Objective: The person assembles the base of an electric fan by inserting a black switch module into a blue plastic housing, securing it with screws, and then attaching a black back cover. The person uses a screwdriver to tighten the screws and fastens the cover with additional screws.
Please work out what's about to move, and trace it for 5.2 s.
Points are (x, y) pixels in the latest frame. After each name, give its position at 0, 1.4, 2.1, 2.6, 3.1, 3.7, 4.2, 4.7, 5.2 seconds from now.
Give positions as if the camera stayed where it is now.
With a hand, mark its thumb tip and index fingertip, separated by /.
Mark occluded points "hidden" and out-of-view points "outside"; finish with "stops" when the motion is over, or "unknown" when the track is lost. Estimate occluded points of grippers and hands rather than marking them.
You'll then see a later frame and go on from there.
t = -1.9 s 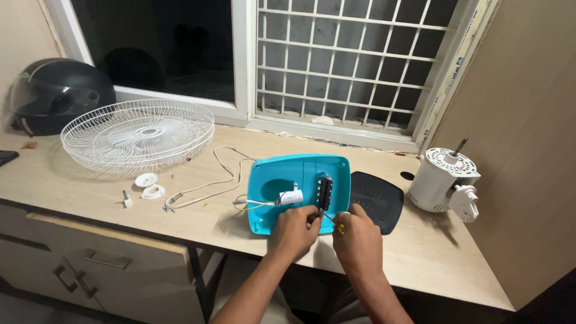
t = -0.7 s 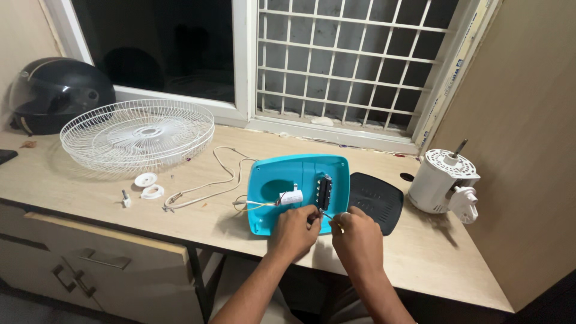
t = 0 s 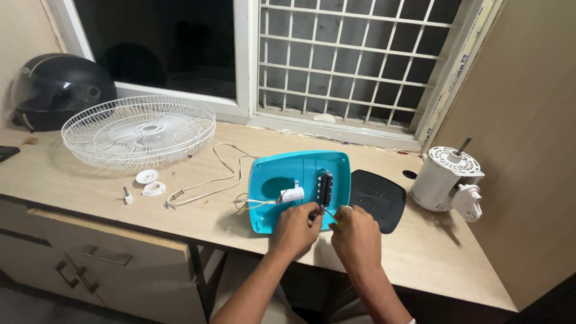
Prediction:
left hand: (321, 216)/(319, 213) (322, 218)/(320, 215) (326, 228)/(320, 215) stops

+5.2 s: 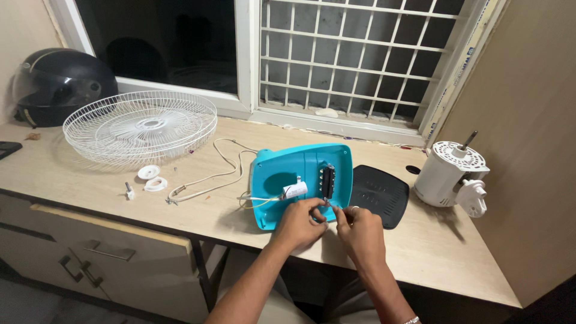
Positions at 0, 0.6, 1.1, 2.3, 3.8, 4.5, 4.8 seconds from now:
black vented base cover: (379, 195) (379, 195) (379, 195) (379, 195) (379, 195) (384, 188) (387, 171)
yellow screwdriver: (340, 211) (340, 211) (347, 218) (341, 214) (405, 230) hidden hidden
left hand: (326, 226)/(327, 206) (324, 226)/(327, 208) (324, 226)/(327, 209) (324, 225)/(328, 210) (254, 184)/(246, 183) (305, 202)/(302, 195) (324, 202)/(320, 190)
right hand: (334, 209)/(341, 212) (335, 208)/(339, 213) (336, 217)/(341, 208) (335, 212)/(336, 215) (399, 226)/(411, 219) (385, 204)/(390, 198) (422, 192)/(420, 182)

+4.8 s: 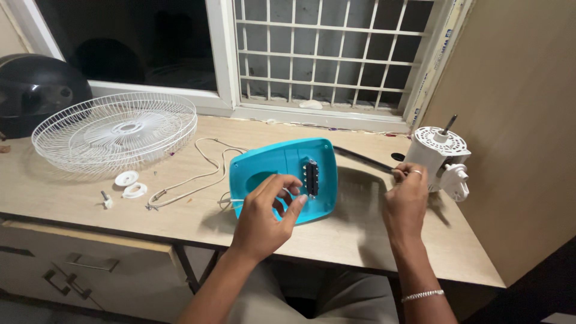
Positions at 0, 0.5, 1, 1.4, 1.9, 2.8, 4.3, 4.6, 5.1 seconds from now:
blue plastic fan base housing: (284, 181) (284, 181) (284, 181) (284, 181) (284, 181) (284, 181) (278, 183) (283, 183) (303, 183)
black vented base cover: (367, 162) (354, 173) (317, 213) (316, 223) (306, 200) (323, 182) (326, 173) (328, 173) (330, 187)
left hand: (303, 199)/(299, 187) (298, 181)/(273, 138) (284, 251)/(280, 224) (268, 243)/(272, 233) (252, 232)/(272, 219) (215, 194)/(214, 189) (245, 188)/(229, 174) (247, 188)/(242, 171) (258, 184)/(258, 169)
right hand: (403, 180)/(401, 171) (396, 217)/(395, 217) (309, 274)/(323, 272) (332, 252)/(389, 213) (335, 209)/(365, 176) (357, 188)/(359, 180) (363, 191)/(364, 185) (365, 191)/(366, 185) (376, 190)/(376, 182)

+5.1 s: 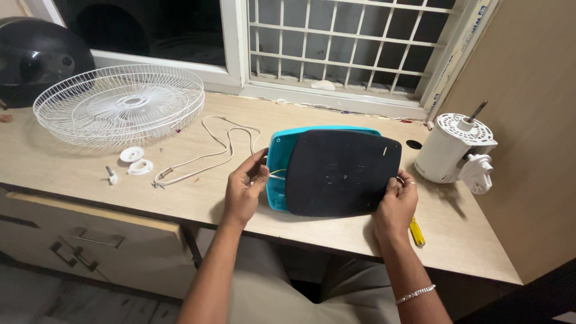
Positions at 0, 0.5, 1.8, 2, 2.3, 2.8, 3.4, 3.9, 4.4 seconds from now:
blue plastic fan base housing: (317, 168) (320, 164) (325, 165) (325, 165) (325, 165) (325, 164) (328, 179) stops
black vented base cover: (343, 173) (338, 170) (329, 169) (330, 169) (327, 169) (327, 170) (337, 185) (315, 121) (361, 144)
left hand: (268, 167)/(268, 151) (274, 168)/(271, 153) (269, 168)/(272, 157) (284, 183)/(272, 157) (285, 179)/(276, 156) (278, 174)/(274, 159) (293, 161)/(271, 126) (273, 132)/(264, 116) (300, 162)/(296, 157)
right hand: (392, 178)/(392, 170) (390, 164)/(390, 155) (382, 166)/(382, 160) (381, 165)/(382, 160) (378, 165)/(380, 159) (383, 164)/(385, 159) (388, 171)/(409, 158) (386, 176)/(409, 133) (400, 164)/(418, 144)

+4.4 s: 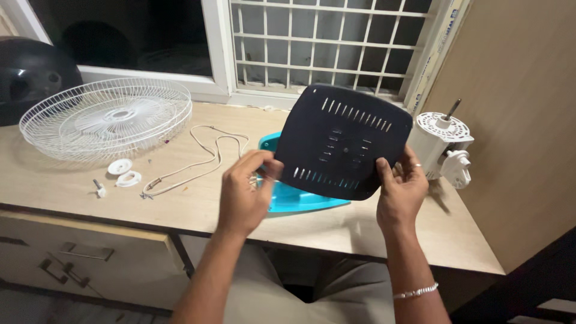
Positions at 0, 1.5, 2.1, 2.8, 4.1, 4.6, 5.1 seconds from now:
blue plastic fan base housing: (306, 176) (311, 164) (309, 165) (298, 169) (294, 172) (292, 174) (296, 170)
black vented base cover: (343, 144) (315, 168) (311, 169) (299, 172) (295, 176) (292, 178) (296, 173)
left hand: (282, 163)/(278, 159) (274, 178)/(263, 146) (267, 175)/(257, 142) (246, 171)/(244, 139) (260, 164)/(237, 135) (347, 146)/(338, 136) (352, 136)/(334, 129)
right hand: (380, 161)/(397, 141) (347, 164)/(365, 147) (347, 163)/(364, 145) (349, 165)/(347, 153) (343, 174)/(334, 162) (342, 176)/(335, 163) (334, 180)/(336, 181)

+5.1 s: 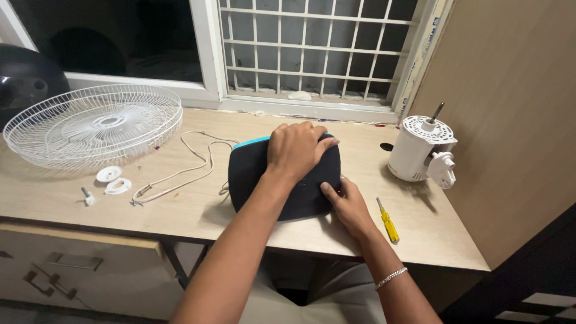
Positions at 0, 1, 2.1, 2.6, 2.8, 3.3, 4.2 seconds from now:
black vented base cover: (284, 179) (288, 174) (288, 174) (288, 174) (288, 174) (288, 174) (294, 173)
small metal screw: (140, 167) (140, 167) hidden (234, 191) (251, 210) (263, 222) (262, 220)
left hand: (337, 142)/(320, 136) (152, 181)/(153, 173) (148, 172)/(152, 168) (235, 192)/(238, 193) (248, 211)/(252, 208) (261, 222)/(260, 220) (255, 209)/(237, 197)
right hand: (322, 185)/(325, 186) (305, 202)/(310, 194) (268, 213)/(270, 221) (270, 215)/(270, 212) (267, 224)/(265, 215) (269, 224)/(268, 224) (267, 221)/(267, 222)

